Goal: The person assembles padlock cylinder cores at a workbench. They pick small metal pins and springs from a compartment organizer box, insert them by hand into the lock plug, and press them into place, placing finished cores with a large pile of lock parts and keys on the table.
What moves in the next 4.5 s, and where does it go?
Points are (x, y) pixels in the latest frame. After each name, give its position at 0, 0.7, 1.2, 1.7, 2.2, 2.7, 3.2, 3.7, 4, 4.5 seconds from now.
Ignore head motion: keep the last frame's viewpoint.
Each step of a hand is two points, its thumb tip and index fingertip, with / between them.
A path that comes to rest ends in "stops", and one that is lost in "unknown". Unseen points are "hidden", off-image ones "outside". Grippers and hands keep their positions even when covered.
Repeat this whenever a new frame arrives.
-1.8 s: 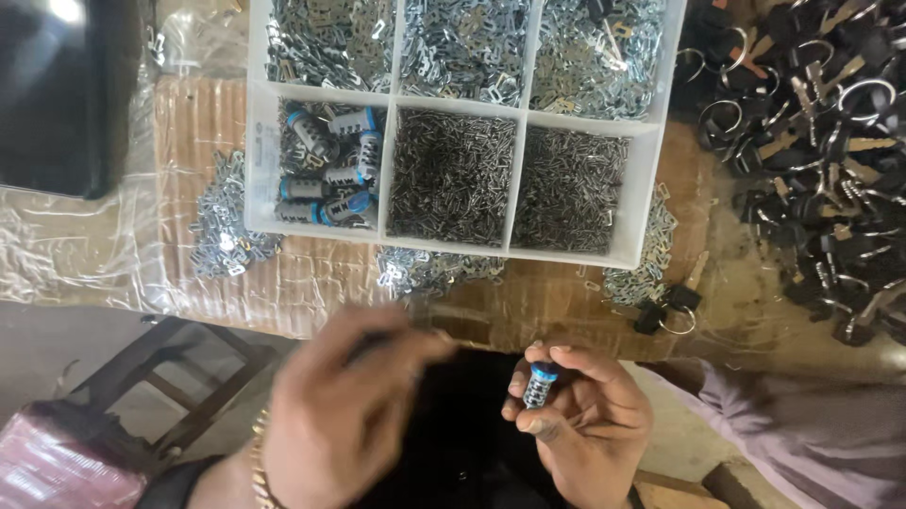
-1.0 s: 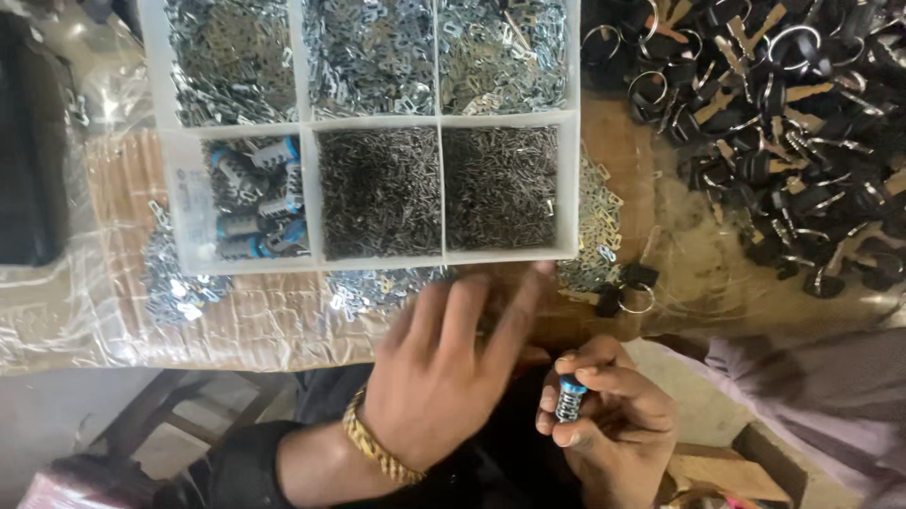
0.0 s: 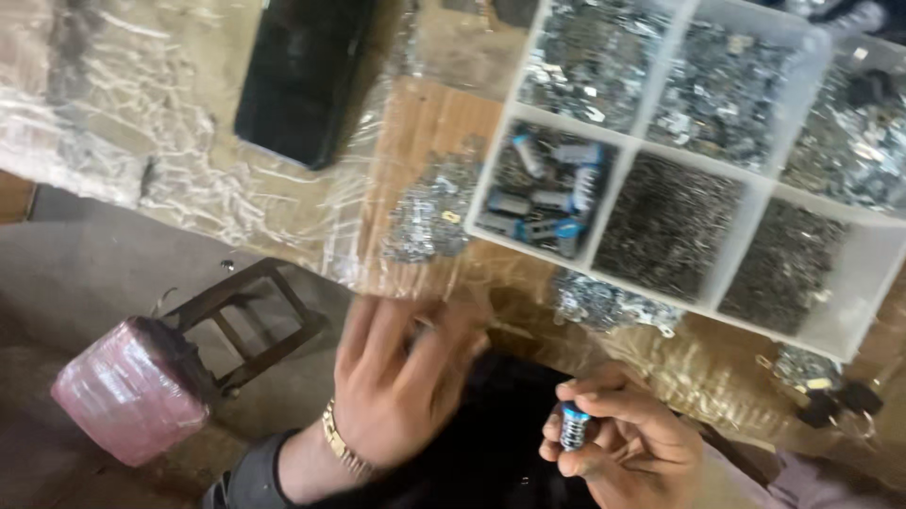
grey lock core with blue cap: (573, 426) (584, 428) (622, 438) (633, 450) (616, 438) (706, 485) (651, 447) (540, 431) (573, 422) (601, 422)
left hand: (484, 331)/(482, 296) (454, 351)/(461, 337) (590, 474)/(629, 460) (648, 508)/(698, 488) (653, 460)/(666, 444) (668, 426)/(719, 378) (670, 478)/(683, 465) (517, 432)/(508, 395) (454, 348)/(456, 328) (443, 330)/(449, 312)
right hand: (566, 454)/(586, 395) (567, 457)/(595, 403) (610, 458)/(632, 415) (624, 477)/(643, 434) (595, 465)/(631, 421) outside/(735, 470) (642, 470)/(676, 425) (542, 452)/(563, 402) (557, 447)/(589, 397) (585, 446)/(619, 399)

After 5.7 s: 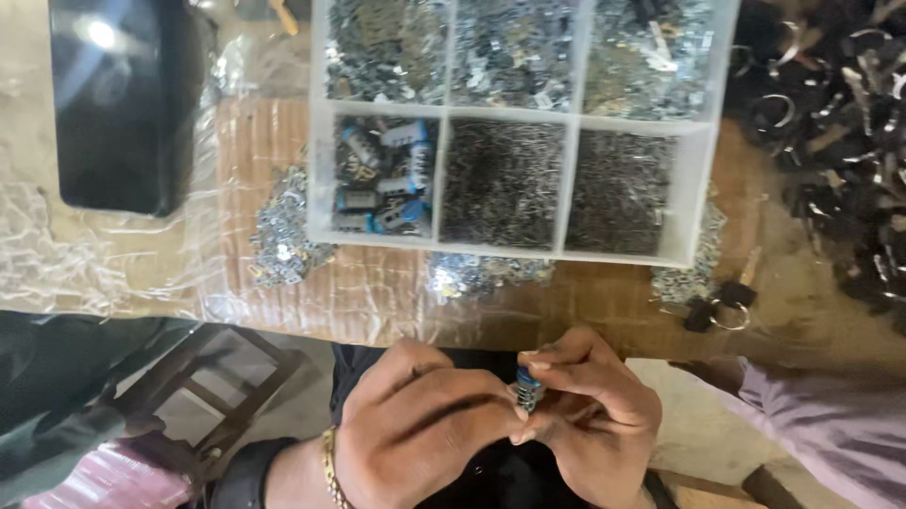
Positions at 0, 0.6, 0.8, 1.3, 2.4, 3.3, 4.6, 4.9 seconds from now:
grey lock core with blue cap: (527, 392) (573, 398) (560, 409) (794, 364) (530, 367) (503, 419) hidden hidden
grey lock core with blue cap: (360, 147) (360, 147) (360, 147) (360, 147) (360, 147) (360, 147) (587, 151) (589, 152)
pair of black-headed keys on a ring: (722, 304) (722, 304) (722, 304) (731, 298) (452, 375) (459, 424) hidden hidden
left hand: (506, 418)/(511, 402) (553, 436)/(590, 433) (608, 445)/(620, 381) (695, 350)/(729, 298) (507, 370)/(497, 350) (465, 456)/(467, 441) (505, 181)/(498, 163) (528, 181)/(519, 146)
right hand: (524, 419)/(540, 370) (568, 426)/(588, 383) (590, 425)/(599, 399) (791, 372)/(816, 354) (544, 370)/(555, 352) (531, 417)/(530, 410) (613, 148)/(604, 108) (591, 174)/(609, 116)

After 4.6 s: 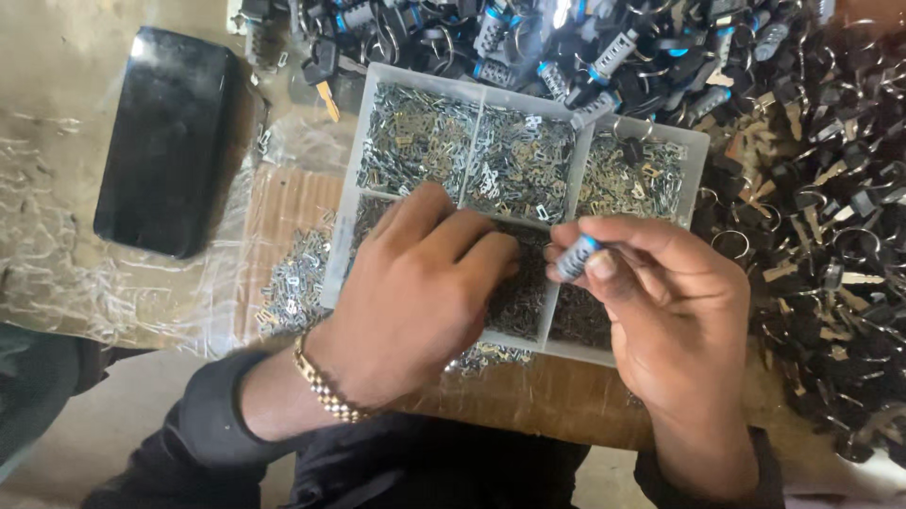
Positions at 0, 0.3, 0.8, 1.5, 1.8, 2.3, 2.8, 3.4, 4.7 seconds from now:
grey lock core with blue cap: (576, 257) (578, 262) (567, 284) (574, 270) (564, 287) (568, 272) (573, 271) (588, 260) (579, 265)
left hand: (503, 276)/(499, 262) (523, 287)/(519, 261) (530, 294)/(522, 281) (534, 289)/(528, 269) (541, 293)/(528, 274) (528, 282)/(522, 258) (538, 291)/(531, 267) (537, 281)/(517, 270) (532, 277)/(518, 264)
right hand: (598, 263)/(594, 228) (577, 285)/(596, 240) (563, 304)/(586, 274) (565, 297)/(595, 242) (564, 304)/(589, 264) (560, 292)/(584, 248) (562, 295)/(590, 246) (570, 285)/(602, 237) (567, 284)/(599, 234)

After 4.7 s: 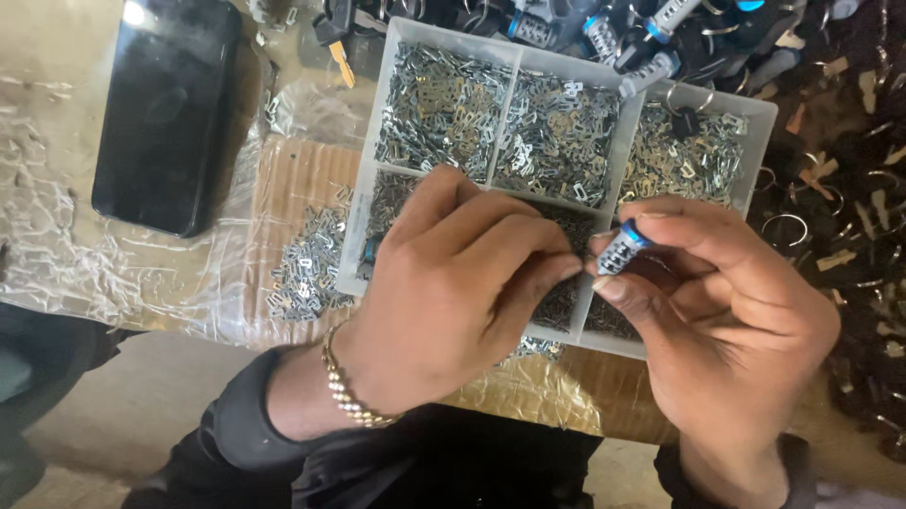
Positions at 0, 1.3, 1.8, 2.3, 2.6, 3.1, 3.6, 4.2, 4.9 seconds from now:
grey lock core with blue cap: (620, 250) (620, 255) (611, 272) (622, 250) (614, 257) (616, 256) (611, 270) (603, 284) (618, 246)
left hand: (570, 263)/(556, 249) (558, 263)/(555, 247) (595, 288)/(576, 266) (563, 265)/(533, 257) (570, 266)/(564, 232) (571, 274)/(564, 256) (579, 289)/(580, 263) (558, 305)/(571, 297) (531, 268)/(535, 255)
right hand: (607, 272)/(648, 217) (611, 276)/(651, 228) (607, 292)/(639, 250) (608, 265)/(653, 207) (608, 278)/(648, 228) (610, 277)/(650, 225) (603, 286)/(635, 250) (593, 294)/(631, 277) (608, 270)/(641, 223)

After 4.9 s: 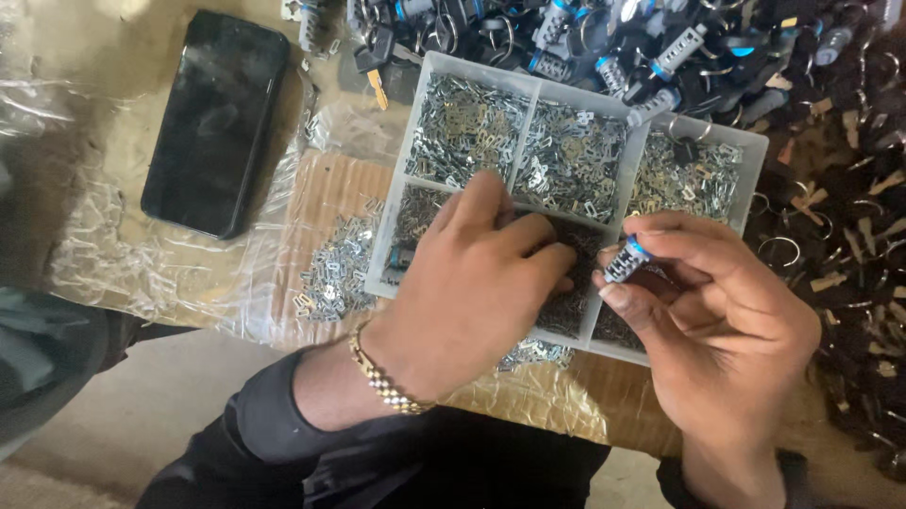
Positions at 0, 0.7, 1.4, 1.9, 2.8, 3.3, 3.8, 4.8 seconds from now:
grey lock core with blue cap: (624, 262) (619, 274) (620, 276) (616, 286) (663, 459) outside (648, 502) (785, 508)
left hand: (544, 280)/(548, 268) (573, 285)/(582, 250) (558, 274)/(574, 247) (573, 298)/(570, 278) (428, 488)/(439, 468) unknown
right hand: (615, 284)/(646, 241) (610, 296)/(644, 256) (612, 296)/(649, 261) (609, 299)/(639, 266) (691, 332)/(753, 290) outside outside/(673, 500) outside/(827, 503)

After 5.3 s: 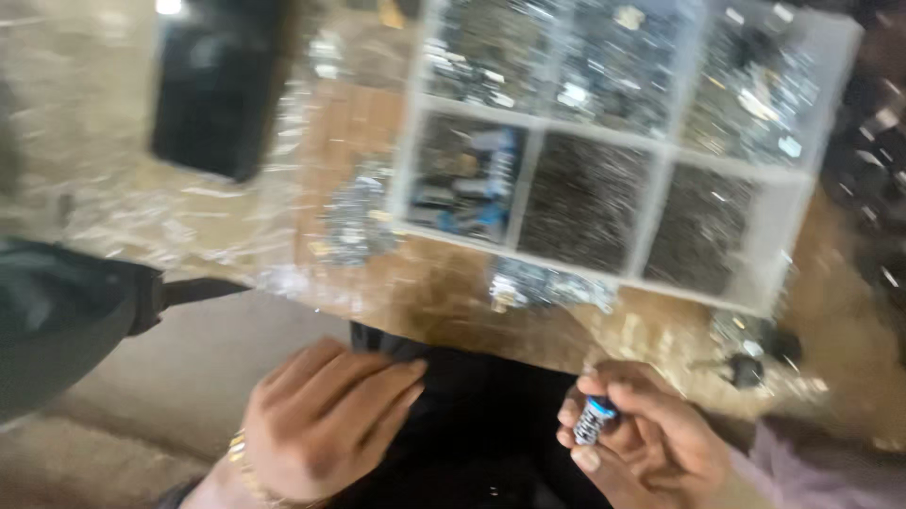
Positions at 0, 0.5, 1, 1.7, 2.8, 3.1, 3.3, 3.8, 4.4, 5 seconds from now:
grey lock core with blue cap: (593, 420) (532, 440) (557, 404) (637, 459) (634, 444) (599, 437) (581, 419) (577, 386) (583, 384) (600, 416)
left hand: (388, 376)/(386, 354) (414, 332)/(390, 259) (433, 372)/(445, 353) (594, 427)/(619, 390) (557, 397)/(562, 389) (586, 424)/(592, 413) (578, 417)/(595, 399) (550, 391)/(558, 377) (513, 407)/(533, 382) (601, 434)/(634, 419)
right hand: (588, 448)/(620, 384) (547, 450)/(540, 398) (541, 434)/(575, 381) (627, 485)/(660, 442) (619, 472)/(658, 424) (587, 455)/(616, 410) (578, 441)/(605, 393) (569, 414)/(598, 362) (573, 414)/(603, 359) (590, 445)/(609, 398)

